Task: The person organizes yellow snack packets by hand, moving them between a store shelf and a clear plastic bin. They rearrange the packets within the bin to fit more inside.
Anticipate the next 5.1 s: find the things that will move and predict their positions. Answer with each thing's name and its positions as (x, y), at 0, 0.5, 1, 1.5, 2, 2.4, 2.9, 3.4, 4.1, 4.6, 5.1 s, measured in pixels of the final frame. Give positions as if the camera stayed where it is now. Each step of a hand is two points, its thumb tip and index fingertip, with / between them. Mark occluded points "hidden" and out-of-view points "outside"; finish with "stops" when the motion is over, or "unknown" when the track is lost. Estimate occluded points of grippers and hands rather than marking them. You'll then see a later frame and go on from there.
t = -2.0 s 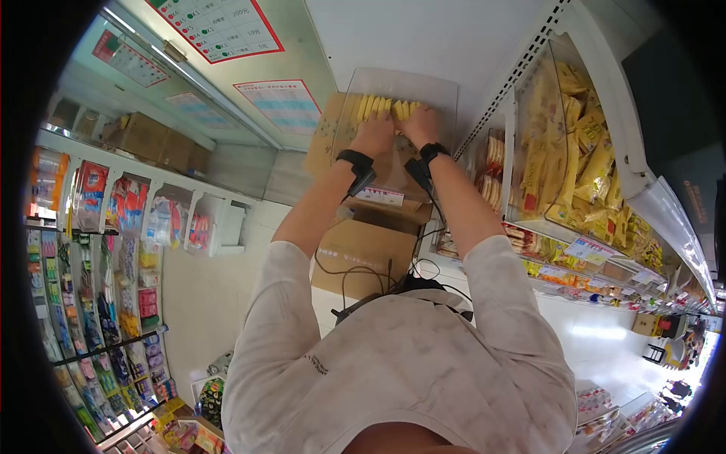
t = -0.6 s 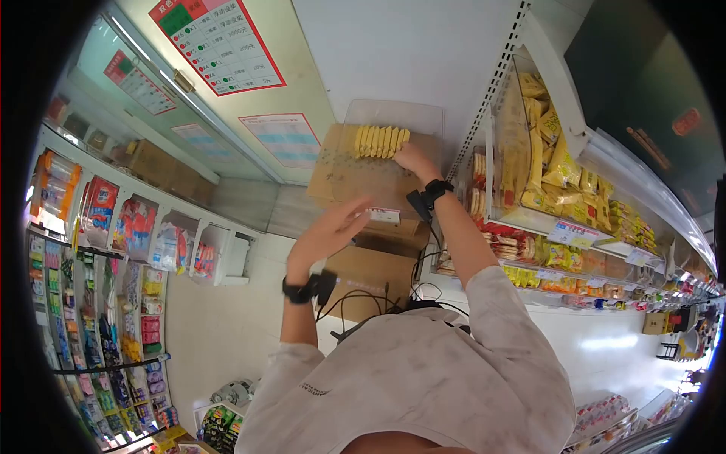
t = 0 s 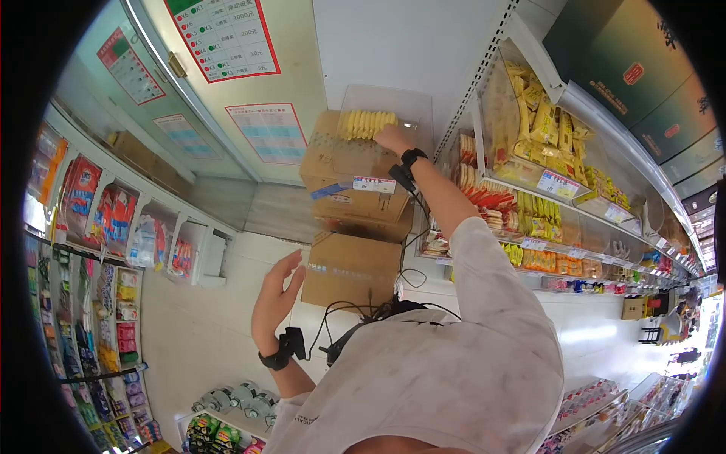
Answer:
bunch of yellow snack packets: hidden hidden hidden (602, 157) (502, 200) (486, 202) (491, 209) (477, 216) (486, 195) (509, 228) (500, 269)
yellow snack packet: hidden hidden hidden hidden hidden (578, 141) (532, 210) (482, 222) (486, 195) hidden hidden
yellow snack packet: hidden hidden hidden hidden hidden hidden hidden hidden (524, 217) (515, 230) (502, 268)
left hand: (302, 270)/(300, 252) (285, 298)/(283, 280) (368, 266)/(373, 253) (484, 234)/(487, 233) (509, 194)/(510, 177) (489, 187)/(492, 174) (483, 189)/(499, 184) (477, 195)/(486, 190) (478, 197)/(476, 173) (488, 212)/(496, 202) (494, 278)/(506, 271)
right hand: (376, 137)/(383, 132) (386, 138)/(390, 123) (556, 198)/(555, 184) (597, 172)/(602, 161) (573, 205)/(582, 190) (577, 166)/(586, 151) (548, 210)/(552, 185) (544, 198)/(557, 171) (530, 223)/(537, 204) (519, 236)/(527, 207) (508, 275)/(514, 249)

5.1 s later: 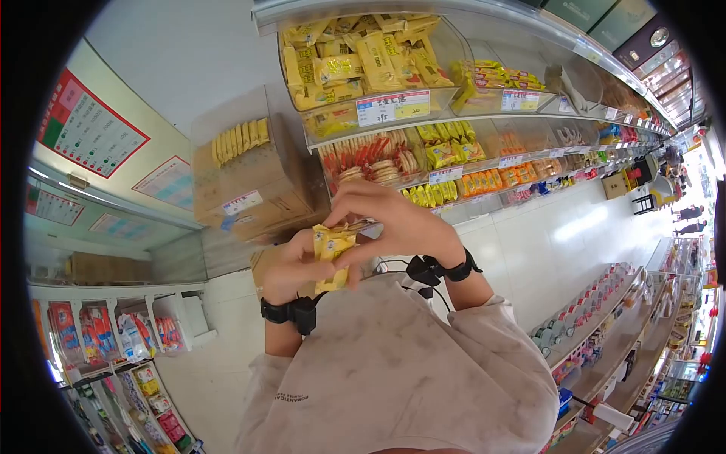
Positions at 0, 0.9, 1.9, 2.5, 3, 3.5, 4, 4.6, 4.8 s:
bunch of yellow snack packets: (331, 254) (280, 219) (283, 224) (264, 220) (242, 243) (216, 274) (194, 299) (187, 266) (197, 237)
yellow snack packet: hidden (382, 102) (288, 224) hidden hidden hidden hidden hidden hidden
yellow snack packet: hidden hidden (389, 59) (273, 210) (251, 241) (222, 269) (200, 295) hidden hidden
yellow snack packet: hidden hidden hidden hidden hidden (407, 39) (336, 67) (190, 261) (206, 228)
left hand: (329, 268)/(352, 249) (255, 203)/(285, 192) (253, 211)/(287, 203) (247, 213)/(268, 199) (240, 236)/(236, 223) (214, 268)/(212, 254) (193, 294)/(193, 279) (188, 262)/(183, 250) (195, 236)/(185, 226)
right hand: (346, 257)/(332, 226) (403, 96)/(385, 88) (390, 71)/(408, 55) (293, 238)/(290, 213) (368, 101)/(376, 78) (385, 54)/(406, 43) (332, 85)/(359, 60) (197, 271)/(194, 250) (212, 239)/(210, 222)

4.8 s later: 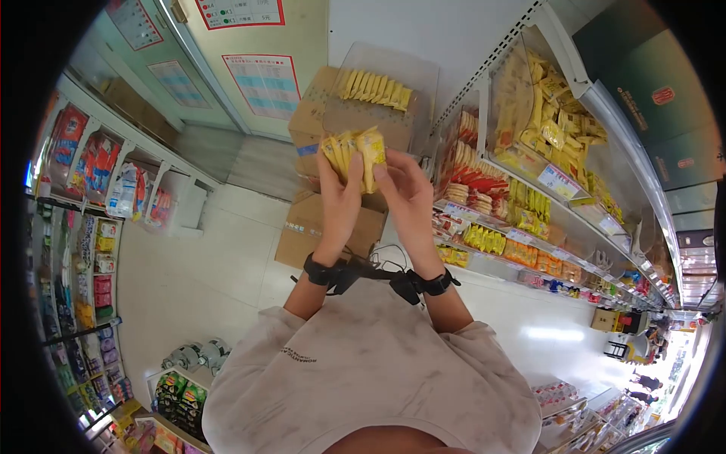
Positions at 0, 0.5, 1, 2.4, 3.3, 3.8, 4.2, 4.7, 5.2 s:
bunch of yellow snack packets: (353, 155) (368, 138) (370, 115) (409, 69) (405, 91) (406, 94) (411, 96) (407, 94) (404, 99)
left hand: (353, 154)/(337, 135) (387, 139)/(367, 126) (381, 108)/(379, 100) (382, 107)/(390, 100) (376, 108)/(393, 97) (376, 107)/(396, 96) (382, 107)/(398, 97) (379, 105)/(396, 95) (374, 106)/(395, 97)
right hand: (378, 172)/(380, 155) (385, 165)/(383, 134) (374, 130)/(379, 103) (397, 78)/(430, 62) (405, 94)/(417, 80) (405, 84)/(412, 84) (411, 85)/(414, 84) (411, 94)/(414, 93) (399, 100)/(410, 95)

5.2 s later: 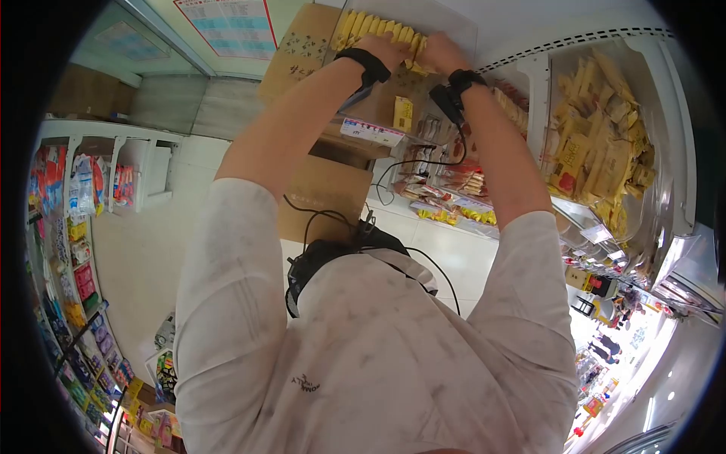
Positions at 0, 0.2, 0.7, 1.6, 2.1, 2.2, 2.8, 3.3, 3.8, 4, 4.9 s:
yellow snack packet: hidden hidden hidden (414, 77) (414, 77) (414, 77) (414, 77) (412, 76) (424, 59) (425, 57) hidden
left hand: (381, 62)/(410, 53) (383, 63)/(409, 49) (379, 62)/(408, 50) (383, 66)/(409, 47) (384, 67)/(410, 49) (383, 66)/(411, 49) (384, 65)/(417, 55) (388, 68)/(411, 53) (390, 65)/(413, 55) (389, 67)/(417, 54) (396, 70)/(417, 58)
right hand: (414, 57)/(429, 51) (412, 61)/(431, 61) (425, 54)/(436, 51) (410, 66)/(418, 63) (421, 56)/(423, 46) (426, 54)/(430, 50) (420, 49)/(417, 52) (428, 87)/(416, 68) (440, 51)/(441, 47) (432, 49)/(434, 47) (427, 89)/(428, 86)

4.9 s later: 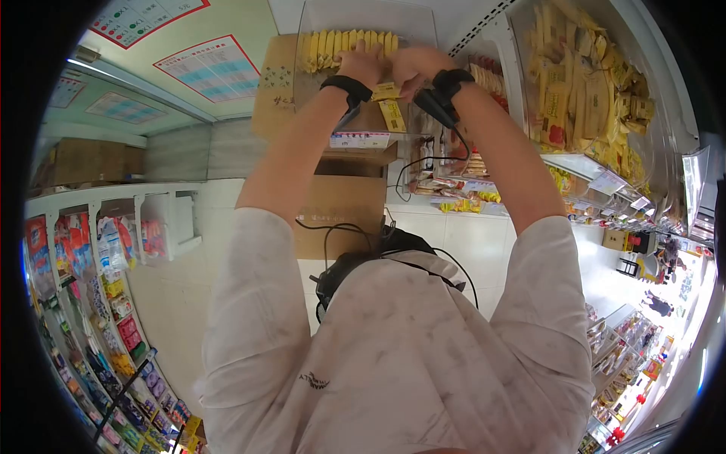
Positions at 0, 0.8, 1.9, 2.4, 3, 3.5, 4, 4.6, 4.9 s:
yellow snack packet: (392, 116) (392, 116) (392, 116) (392, 116) (392, 116) (394, 102) (415, 59) (403, 56) hidden
yellow snack packet: (387, 92) (400, 90) (404, 54) hidden hidden hidden hidden hidden hidden
right hand: (401, 84)/(402, 81) (396, 76)/(399, 66) (403, 27)/(405, 25) (393, 45)/(395, 49) (405, 99)/(403, 88) (407, 94)/(399, 81) (409, 33)/(409, 29) (385, 54)/(391, 56) (382, 45)/(385, 51)

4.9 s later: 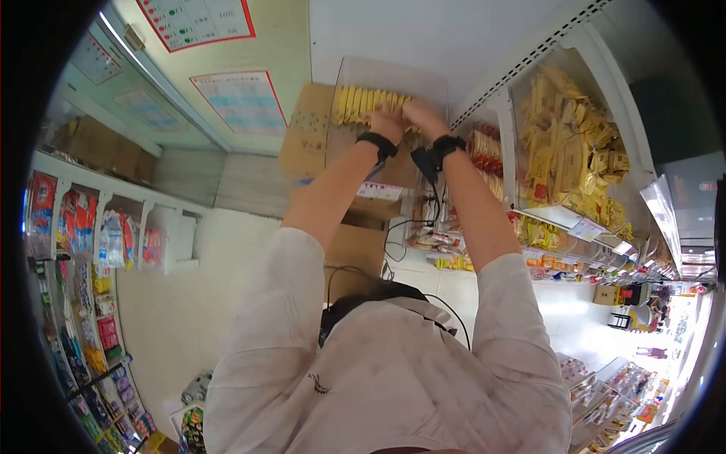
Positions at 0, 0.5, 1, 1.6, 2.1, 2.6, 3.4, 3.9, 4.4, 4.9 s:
yellow snack packet: hidden hidden hidden hidden hidden (597, 195) (597, 195) (597, 195) (613, 195) (530, 295)
left hand: (397, 129)/(400, 120) (390, 132)/(393, 117) (378, 208)/(374, 178) (371, 216)/(373, 180) (387, 226)/(386, 194) (480, 287)/(485, 264) (499, 302)/(503, 281) (506, 317)/(515, 299) (521, 308)/(526, 291) (533, 324)/(540, 283)
right hand: (402, 108)/(403, 113) (405, 91)/(408, 97) (363, 125)/(370, 129) (387, 126)/(394, 126) (479, 331)/(474, 302) (633, 424)/(643, 418) (626, 395)/(631, 397) (614, 366)/(624, 365) (605, 204)/(621, 185) (573, 287)/(590, 268)

